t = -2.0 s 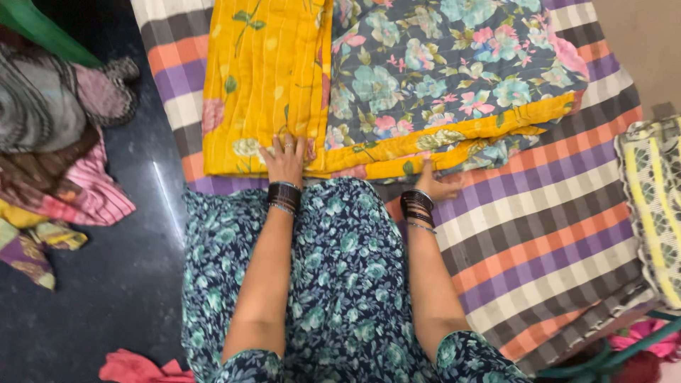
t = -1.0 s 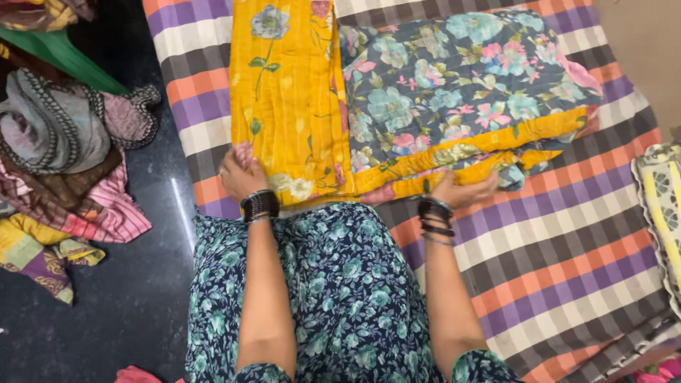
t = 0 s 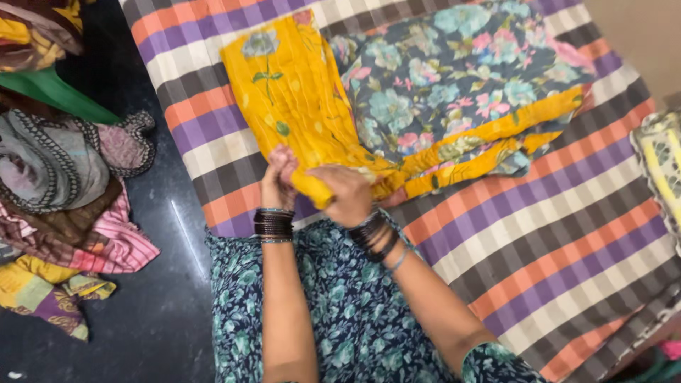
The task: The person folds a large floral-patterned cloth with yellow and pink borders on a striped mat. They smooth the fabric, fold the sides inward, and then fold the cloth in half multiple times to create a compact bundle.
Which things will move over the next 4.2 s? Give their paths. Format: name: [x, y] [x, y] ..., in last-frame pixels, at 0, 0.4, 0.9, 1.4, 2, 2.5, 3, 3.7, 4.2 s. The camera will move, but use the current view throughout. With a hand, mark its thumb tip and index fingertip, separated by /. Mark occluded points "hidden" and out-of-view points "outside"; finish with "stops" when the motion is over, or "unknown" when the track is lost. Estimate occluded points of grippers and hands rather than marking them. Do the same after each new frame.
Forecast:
grey floral cloth with yellow and pink borders: [404, 101] [435, 120] [434, 127] [456, 128] [466, 153] [490, 120] outside [516, 107] [481, 130]
left hand: [281, 157]/[280, 144] [293, 136]/[300, 127] [331, 159]/[315, 146] [357, 173]/[341, 151] [376, 184]/[366, 177] [403, 129]/[394, 122] [453, 7]/outside [420, 124]/[402, 106] [366, 172]/[356, 162]
right hand: [316, 191]/[309, 169] [467, 209]/[463, 194] [513, 249]/[473, 231] [492, 222]/[489, 219] [507, 257]/[494, 253] [571, 146]/[564, 139] unknown

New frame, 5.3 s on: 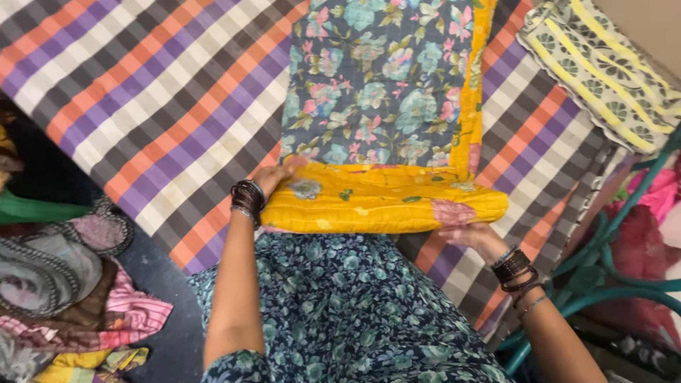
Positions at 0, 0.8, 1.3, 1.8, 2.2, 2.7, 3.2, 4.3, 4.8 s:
grey floral cloth with yellow and pink borders: [383, 117] [385, 133] [384, 128] [398, 115] [390, 115] [386, 117] [388, 119] [409, 155] [424, 160]
left hand: [287, 170]/[289, 176] [283, 205]/[290, 188] [294, 217]/[292, 188] [265, 168]/[273, 167] [279, 180]/[275, 196] [277, 180]/[273, 188] [282, 182]/[274, 186] [336, 217]/[333, 210] [353, 207]/[360, 209]
right hand: [458, 232]/[447, 221] [471, 208]/[457, 181] [469, 201]/[457, 186] [515, 173]/[518, 156] [476, 199]/[472, 208] [483, 203]/[474, 206] [480, 199]/[473, 205] [527, 175]/[523, 176] [518, 145]/[516, 136]

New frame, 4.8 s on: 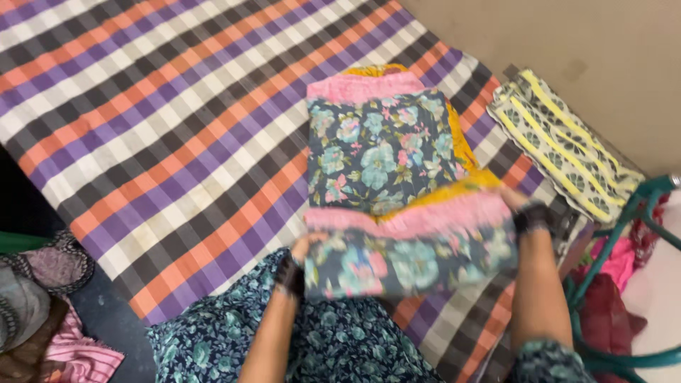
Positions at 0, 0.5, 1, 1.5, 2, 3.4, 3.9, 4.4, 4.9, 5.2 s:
grey floral cloth with yellow and pink borders: [394, 191] outside [304, 133] [337, 155] [346, 161] [353, 166] [336, 164] [339, 165] [337, 168] [333, 162]
left hand: [324, 233]/[331, 235] outside [317, 204]/[303, 200] [384, 235]/[366, 231] [417, 260]/[403, 239] [394, 257]/[385, 238] [378, 246]/[372, 240] [382, 246]/[378, 244] [380, 101]/[380, 85] [378, 100]/[374, 92]
right hand: [479, 183]/[478, 175] outside [389, 69]/[400, 58] [430, 88]/[440, 69] [443, 197]/[464, 176] [421, 170]/[440, 146] [433, 167]/[450, 143] stops

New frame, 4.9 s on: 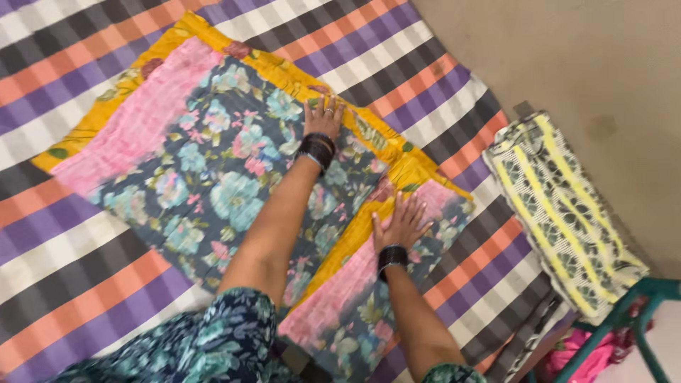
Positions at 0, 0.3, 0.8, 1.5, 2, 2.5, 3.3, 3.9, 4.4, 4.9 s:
grey floral cloth with yellow and pink borders: [266, 197] [263, 189] [289, 203] [297, 206] [299, 201] [306, 217] [273, 244] [275, 250] [255, 269] [273, 251]
left hand: [337, 126]/[340, 107] [334, 125]/[331, 114] [295, 158]/[282, 153] [199, 209]/[173, 204] [202, 128]/[176, 118] [250, 229]/[246, 228] [191, 263]/[186, 252] [144, 279]/[132, 277] [150, 285]/[167, 268] [223, 307]/[215, 287]
right hand: [374, 214]/[401, 193] [375, 213]/[402, 192] [375, 213]/[403, 192] [377, 213]/[406, 192] [380, 208]/[407, 188] [386, 214]/[412, 193] [242, 343]/[243, 308] [192, 279]/[201, 264] [167, 349]/[150, 328] [205, 247]/[212, 230]

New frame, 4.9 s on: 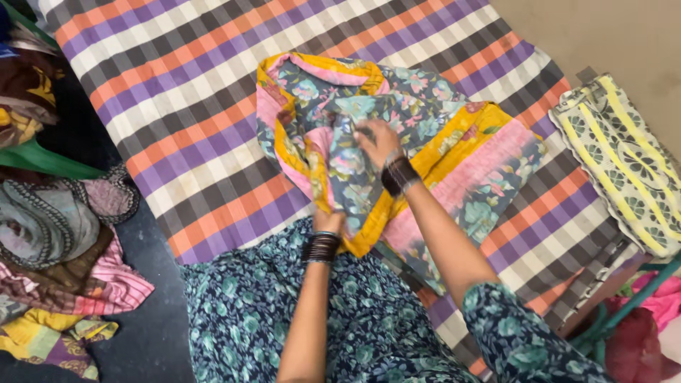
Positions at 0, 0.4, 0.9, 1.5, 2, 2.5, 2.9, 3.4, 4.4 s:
grey floral cloth with yellow and pink borders: [394, 154] [401, 159] [393, 156] [394, 152] [392, 133] [394, 124] [381, 138] [378, 114] [383, 130]
left hand: [340, 212]/[331, 199] [347, 207]/[341, 205] [354, 216]/[350, 224] [361, 216]/[345, 219] [361, 216]/[336, 211] [363, 213]/[338, 208] [365, 216]/[336, 210] [365, 220]/[338, 215] [359, 217]/[332, 212]
right hand: [356, 136]/[358, 125] [334, 151]/[358, 148] [305, 133]/[309, 126] [309, 112]/[313, 108] [279, 97]/[264, 70] [267, 90]/[257, 77] [358, 35]/[353, 14] outside [273, 103]/[271, 88]

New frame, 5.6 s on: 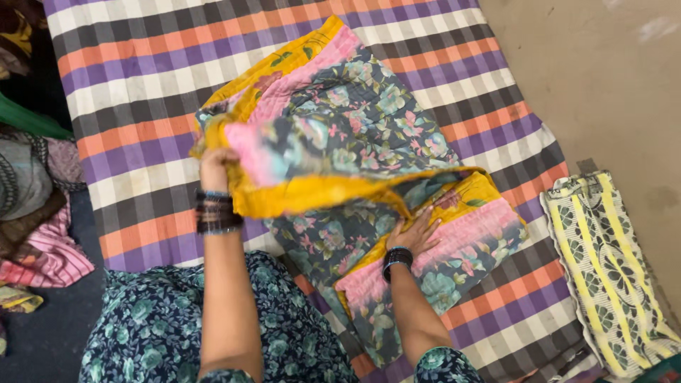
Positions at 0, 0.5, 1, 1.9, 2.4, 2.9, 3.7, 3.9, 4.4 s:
grey floral cloth with yellow and pink borders: [362, 181] [363, 176] [362, 171] [351, 169] [356, 176] [355, 170] [347, 170] [347, 168] [339, 158]
left hand: [219, 161]/[224, 148] [232, 161]/[231, 139] [315, 14]/outside [166, 83]/[152, 75] [326, 151]/[320, 119] [316, 175]/[302, 141] [320, 187]/[306, 160] [318, 188]/[303, 161] unknown
right hand: [401, 220]/[431, 207] [397, 219]/[430, 203] [401, 224]/[424, 209] [398, 224]/[419, 210] [397, 225]/[420, 211] [401, 223]/[422, 209] [349, 84]/[374, 62] [349, 74]/[367, 58] [293, 214]/[291, 202]

